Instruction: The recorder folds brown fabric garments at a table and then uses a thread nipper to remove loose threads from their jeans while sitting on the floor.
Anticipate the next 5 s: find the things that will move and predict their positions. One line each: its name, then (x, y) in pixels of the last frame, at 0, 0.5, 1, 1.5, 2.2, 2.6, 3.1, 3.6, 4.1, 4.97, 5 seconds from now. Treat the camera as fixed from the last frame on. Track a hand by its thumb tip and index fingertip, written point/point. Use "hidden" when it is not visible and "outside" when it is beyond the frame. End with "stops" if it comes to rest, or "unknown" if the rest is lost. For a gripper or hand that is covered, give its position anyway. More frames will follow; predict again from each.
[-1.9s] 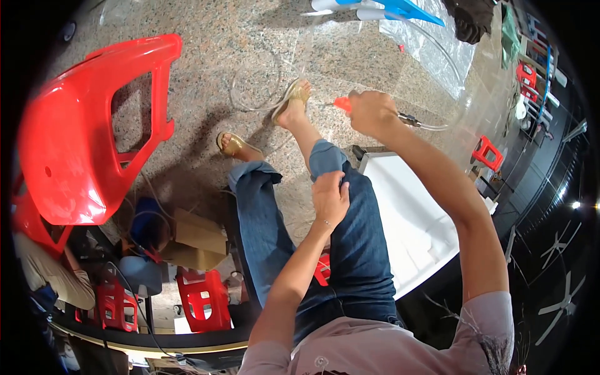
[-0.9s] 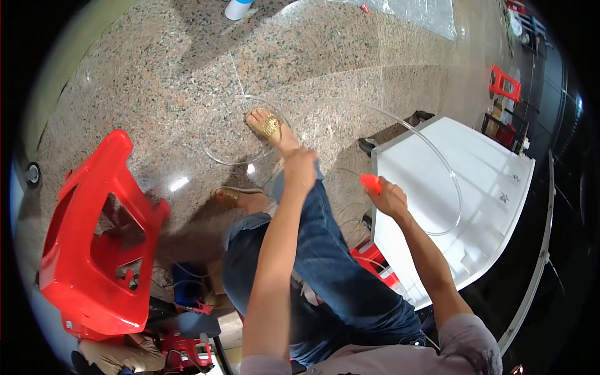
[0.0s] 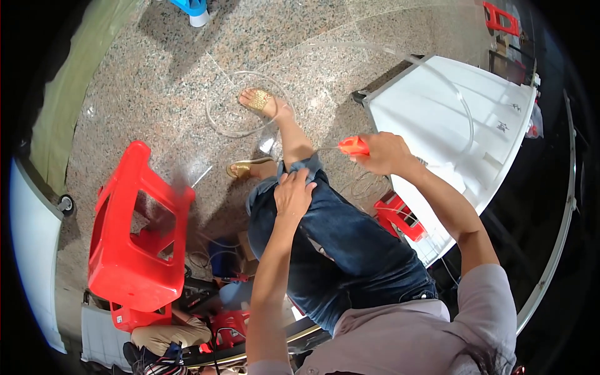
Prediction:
orange air blow gun with clear hose: (355, 147) (386, 144) (299, 168) (327, 124) (370, 123) (344, 82) (306, 99) (323, 85) (321, 85) (319, 88) (317, 89)
left hand: (310, 185)/(308, 174) (251, 182)/(240, 172) (270, 202)/(253, 189) (287, 220)/(285, 207) (382, 230)/(364, 206) (319, 169)/(304, 164) (274, 140)/(276, 140) (283, 152)/(280, 156) (293, 134)/(286, 125) stops
right hand: (357, 158)/(363, 146) (384, 152)/(391, 142) (304, 178)/(312, 162) (331, 143)/(333, 125) (379, 130)/(388, 103) (342, 95)/(348, 84) (308, 112)/(312, 102) (311, 98)/(324, 91) (327, 98)/(327, 87) (317, 109)/(322, 84) (312, 109)/(319, 86)

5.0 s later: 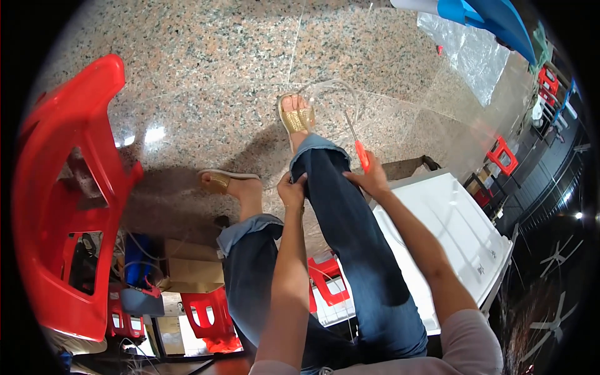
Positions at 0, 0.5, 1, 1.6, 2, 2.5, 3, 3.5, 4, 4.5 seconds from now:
orange air blow gun with clear hose: (362, 156) (338, 133) (332, 144) (387, 189) (402, 183) (413, 201) (432, 279) (382, 181) (324, 120) (351, 121)
left hand: (302, 176)/(295, 169) (254, 146)/(256, 151) (289, 155)/(280, 139) (302, 179)/(300, 170) (308, 203)/(319, 193) (323, 203)/(313, 191) (283, 276)/(299, 262) (278, 214)/(270, 200) (282, 150)/(281, 148) (219, 129)/(220, 137)
right hand: (345, 173)/(364, 152) (333, 147)/(338, 145) (320, 151)/(336, 136) (393, 194)/(403, 175) (408, 203)/(424, 187) (408, 221)/(426, 201) (427, 286)/(424, 290) (361, 191)/(376, 179) (309, 132)/(315, 121) (342, 130)/(347, 124)

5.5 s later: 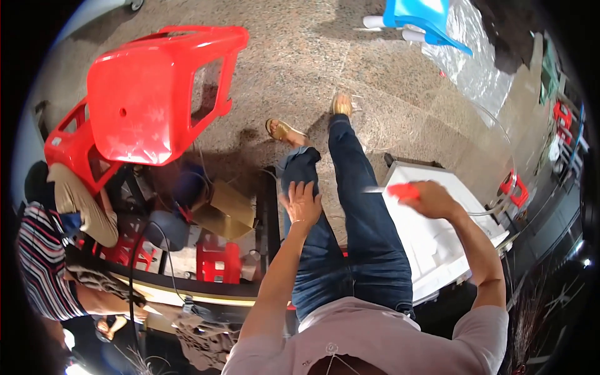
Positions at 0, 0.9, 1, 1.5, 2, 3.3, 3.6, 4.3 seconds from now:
orange air blow gun with clear hose: (403, 191) (320, 138) (333, 137) (347, 135) (334, 138) (331, 134) (324, 137) (330, 133)
left hand: (318, 195)/(308, 183) (260, 164)/(262, 172) (276, 173)/(271, 181) (293, 171)/(300, 164) (297, 150)/(289, 143) (283, 160)/(281, 162) (304, 197)/(309, 194) (293, 181)/(298, 171)
right hand: (401, 196)/(410, 186) (325, 142)/(331, 133) (334, 142)/(341, 133) (344, 143)/(350, 135) (332, 145)/(340, 137) (329, 141)/(334, 133) (322, 143)/(326, 135) (327, 141)/(335, 132)

